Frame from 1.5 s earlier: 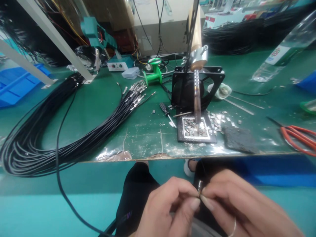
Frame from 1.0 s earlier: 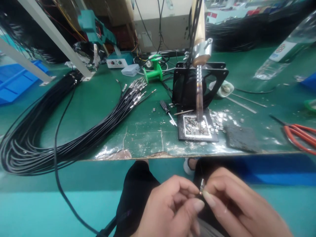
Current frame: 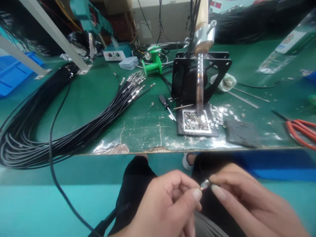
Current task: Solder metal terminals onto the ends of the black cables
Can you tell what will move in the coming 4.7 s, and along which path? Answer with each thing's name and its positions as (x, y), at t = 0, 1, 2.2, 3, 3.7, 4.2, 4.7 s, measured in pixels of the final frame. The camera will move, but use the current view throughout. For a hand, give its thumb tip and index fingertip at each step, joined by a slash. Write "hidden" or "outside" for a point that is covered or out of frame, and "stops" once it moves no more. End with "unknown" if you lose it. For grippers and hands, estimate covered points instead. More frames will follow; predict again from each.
single black cable: (51, 160) (52, 161) (51, 163) (52, 158) (53, 155) stops
small metal terminal: (205, 185) (205, 192) (203, 192) (200, 180) (207, 183) (205, 186) (204, 182)
left hand: (204, 190)/(197, 202) (203, 191)/(200, 203) (200, 191)/(198, 205) (195, 191)/(199, 194) (196, 197)/(211, 194) (196, 191)/(201, 198) (195, 185)/(197, 188)
right hand: (214, 186)/(211, 189) (209, 199)/(201, 192) (233, 204)/(211, 195) (207, 188)/(204, 195) (204, 177)/(210, 196) (206, 177)/(211, 197) (208, 179)/(210, 194)

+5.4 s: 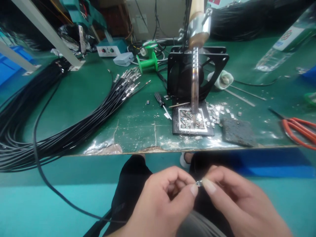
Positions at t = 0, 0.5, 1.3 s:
left hand: (200, 186)/(197, 196) (199, 183)/(194, 194) (199, 180)/(194, 188)

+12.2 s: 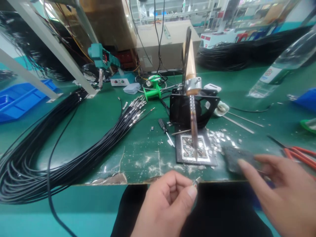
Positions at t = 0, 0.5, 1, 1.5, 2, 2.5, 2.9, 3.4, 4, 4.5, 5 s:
single black cable: (49, 188) (43, 194) (46, 191) (50, 187) (54, 185) (55, 185) (57, 182) (59, 179) stops
small metal terminal: (196, 182) (196, 186) (198, 184) (197, 178) (200, 180) (201, 180) (198, 172) (197, 165) (197, 161) stops
short piece of solder wire: hidden hidden hidden (203, 185) (205, 188) (203, 182) (201, 178) (200, 172) (199, 166) stops
left hand: (199, 183)/(193, 196) (198, 192)/(192, 201) (196, 181)/(195, 188) (196, 176)/(191, 186) (201, 179)/(195, 188) (202, 179)/(191, 181) (199, 170)/(193, 178) (195, 163)/(190, 172) (195, 159)/(190, 166) stops

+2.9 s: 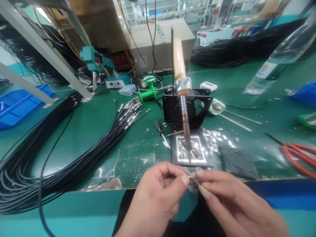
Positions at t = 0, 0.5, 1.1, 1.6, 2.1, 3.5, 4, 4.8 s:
single black cable: (40, 195) (43, 191) (44, 188) (43, 189) (44, 189) (45, 188) stops
small metal terminal: (192, 175) (191, 168) (191, 163) stops
short piece of solder wire: (196, 182) (194, 175) (193, 169) stops
left hand: (192, 173)/(187, 181) (189, 166)/(184, 175) (189, 161)/(184, 169) stops
right hand: (205, 191)/(204, 193) (202, 184)/(201, 186) (201, 176)/(198, 178) (202, 175)/(199, 178) (201, 175)/(198, 178) (199, 174)/(197, 177) (200, 173)/(197, 176) (199, 171)/(196, 175)

